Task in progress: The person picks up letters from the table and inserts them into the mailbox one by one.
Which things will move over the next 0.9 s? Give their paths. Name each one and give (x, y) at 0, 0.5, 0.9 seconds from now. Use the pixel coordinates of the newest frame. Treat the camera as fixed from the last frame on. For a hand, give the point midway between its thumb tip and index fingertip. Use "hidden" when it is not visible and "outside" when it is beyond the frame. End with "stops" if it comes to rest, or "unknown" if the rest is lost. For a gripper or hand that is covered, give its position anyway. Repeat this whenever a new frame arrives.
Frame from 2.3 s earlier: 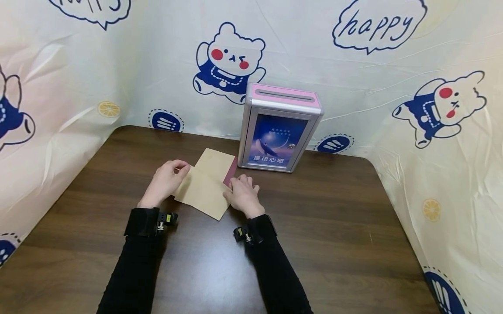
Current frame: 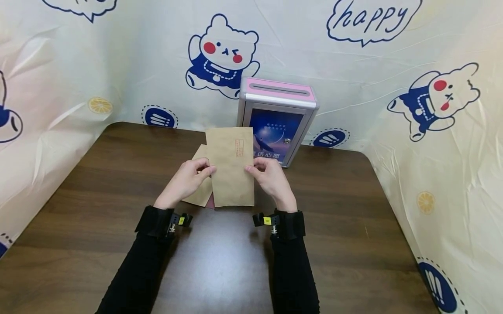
tan envelope with red print: (232, 167) (234, 163) (249, 119)
left hand: (211, 172) (213, 165) (224, 124)
right hand: (244, 167) (247, 163) (264, 124)

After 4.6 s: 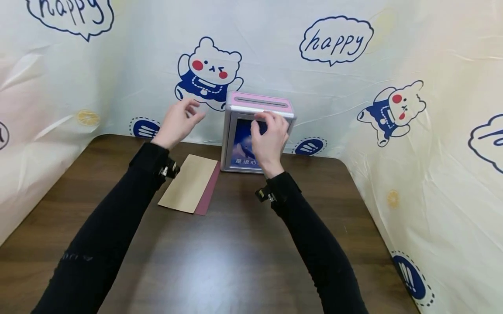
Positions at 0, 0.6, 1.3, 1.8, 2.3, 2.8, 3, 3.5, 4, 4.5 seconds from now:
plain tan envelope: (189, 183) (189, 183) (190, 183) (191, 184) (192, 182) (188, 182) (187, 183) (191, 176) (195, 174) (198, 173)
left hand: (199, 110) (168, 170) (173, 185) (176, 194) (180, 191) (176, 192) (173, 193) (178, 188) (178, 178) (181, 176)
right hand: (253, 118) (223, 159) (207, 175) (206, 179) (208, 179) (209, 176) (211, 172) (205, 176) stops

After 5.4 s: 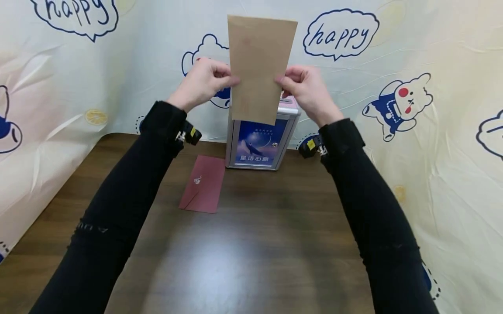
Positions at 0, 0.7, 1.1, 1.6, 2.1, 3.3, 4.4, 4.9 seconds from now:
plain tan envelope: (259, 72) (270, 46) (267, 61) (268, 86) (266, 91) hidden hidden hidden
left hand: (235, 82) (248, 57) (247, 70) (246, 92) (246, 94) (224, 86) (185, 170) (188, 195)
right hand: (272, 76) (284, 47) (280, 64) (279, 90) (277, 99) (262, 100) (213, 166) (208, 175)

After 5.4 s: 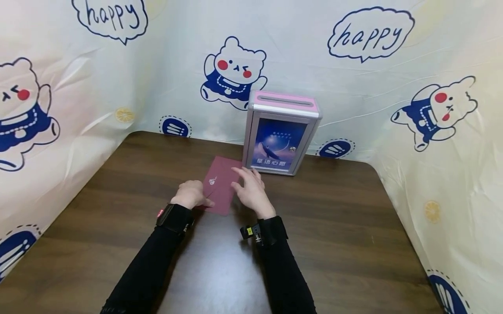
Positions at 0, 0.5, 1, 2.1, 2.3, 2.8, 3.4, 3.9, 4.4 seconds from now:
dark red envelope: (220, 185) (216, 177) (207, 177) (226, 168) (229, 161) (240, 157) (244, 164) (250, 176) (269, 127)
left hand: (203, 201) (194, 196) (185, 179) (196, 147) (200, 149) (223, 166) (227, 171) (233, 179) (249, 128)
right hand: (229, 176) (233, 175) (235, 174) (239, 170) (244, 165) (252, 161) (256, 169) (261, 180) (281, 138)

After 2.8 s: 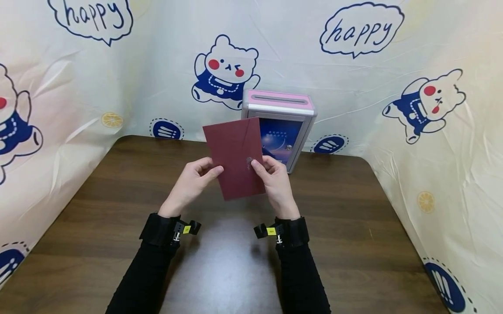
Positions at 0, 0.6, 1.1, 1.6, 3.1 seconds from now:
dark red envelope: (237, 159) (241, 165) (247, 177) (265, 127) (286, 63)
left hand: (220, 169) (224, 174) (230, 181) (244, 129) (263, 72)
right hand: (249, 162) (254, 170) (259, 181) (277, 137) (294, 74)

